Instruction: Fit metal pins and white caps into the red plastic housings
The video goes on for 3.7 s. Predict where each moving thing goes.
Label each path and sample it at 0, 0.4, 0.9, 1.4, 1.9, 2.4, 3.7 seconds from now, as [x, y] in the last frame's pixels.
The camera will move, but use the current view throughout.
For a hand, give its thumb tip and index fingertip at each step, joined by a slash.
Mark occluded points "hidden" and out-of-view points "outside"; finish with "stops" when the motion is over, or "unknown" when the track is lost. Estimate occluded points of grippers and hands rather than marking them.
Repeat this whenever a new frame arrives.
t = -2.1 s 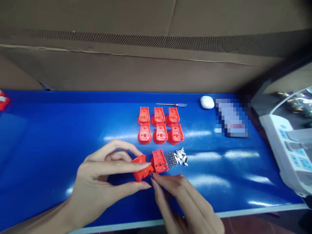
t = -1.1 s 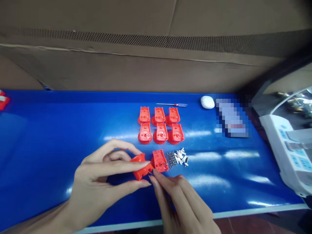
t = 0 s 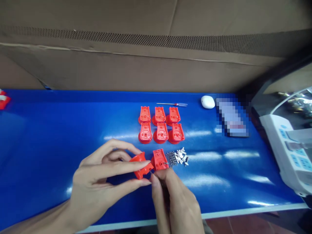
small thin screwdriver: [152, 173] [151, 173] [151, 174] [153, 174] [154, 180] [155, 181] hidden
right hand: [156, 180]/[152, 186] [154, 178]/[149, 197] [155, 178]/[149, 186] [156, 182]/[152, 176] [158, 182]/[151, 171] [155, 178]/[152, 175] [154, 179]/[153, 198]

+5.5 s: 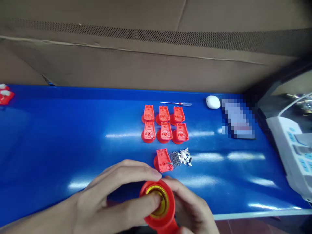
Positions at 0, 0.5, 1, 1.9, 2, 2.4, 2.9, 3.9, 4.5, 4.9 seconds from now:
red plastic housing: [158, 205] [148, 186] [140, 170] [141, 167] [141, 167] [141, 167] [141, 166] [139, 162] [140, 167] [140, 167]
small thin screwdriver: hidden hidden hidden hidden hidden hidden hidden [162, 186] [159, 179] [158, 176]

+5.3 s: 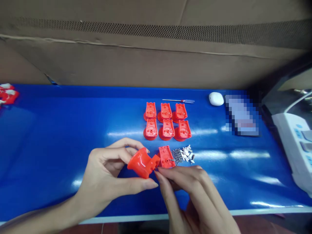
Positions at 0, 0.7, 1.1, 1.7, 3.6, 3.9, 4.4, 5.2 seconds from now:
red plastic housing: [143, 163] [145, 163] [144, 163] [144, 160] [147, 161] [147, 161] [148, 160] [149, 158]
left hand: [156, 186]/[142, 180] [156, 187]/[145, 177] [155, 184]/[145, 177] [154, 180]/[145, 171] [150, 169]/[150, 152] [149, 167]/[149, 151] [149, 167]/[150, 150] [153, 167]/[155, 145]
right hand: [164, 175]/[160, 174] [161, 169]/[159, 175] [162, 167]/[160, 176] [161, 166]/[160, 173] [241, 190]/[217, 182] [205, 167]/[201, 159] [200, 168]/[194, 160] [199, 167]/[198, 165]

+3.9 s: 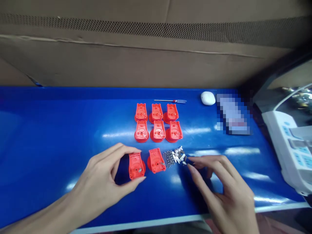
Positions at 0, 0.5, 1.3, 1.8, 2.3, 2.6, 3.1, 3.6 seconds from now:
small white cap: [184, 162] [183, 164] [184, 165] [188, 165] [188, 168] stops
left hand: [139, 173]/[138, 156] [138, 173]/[139, 155] [142, 172]/[144, 149] [151, 173]/[150, 148] [154, 171]/[155, 151] [154, 173]/[156, 150] [148, 177]/[150, 149] [149, 175]/[151, 151]
right hand: [195, 170]/[191, 162] [191, 171]/[185, 163] [190, 170]/[189, 168] [191, 170]/[191, 167] [192, 174]/[191, 170] stops

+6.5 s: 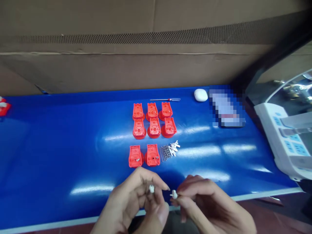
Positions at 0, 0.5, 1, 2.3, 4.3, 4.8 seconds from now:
small white cap: [152, 189] hidden hidden [132, 146] [137, 199] [147, 216]
small white cap: [174, 194] [176, 200] [176, 198] [159, 157] stops
left hand: [161, 200]/[167, 194] [171, 198]/[174, 204] [165, 195]/[165, 200] [155, 158]/[159, 159] [129, 184]/[147, 178] [137, 215]/[134, 216]

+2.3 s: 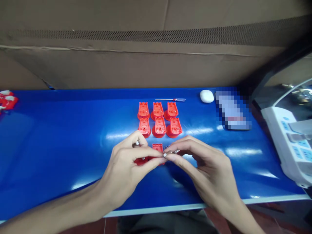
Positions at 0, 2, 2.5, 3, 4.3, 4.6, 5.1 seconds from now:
small white cap: [137, 143] [145, 196] [154, 214] [156, 192] [144, 159] stops
left hand: [161, 156]/[164, 157] [136, 181]/[154, 176] [143, 212]/[141, 213] [142, 176]/[140, 169] [141, 158]/[147, 160] [140, 158]/[146, 159] [140, 166]/[130, 153]

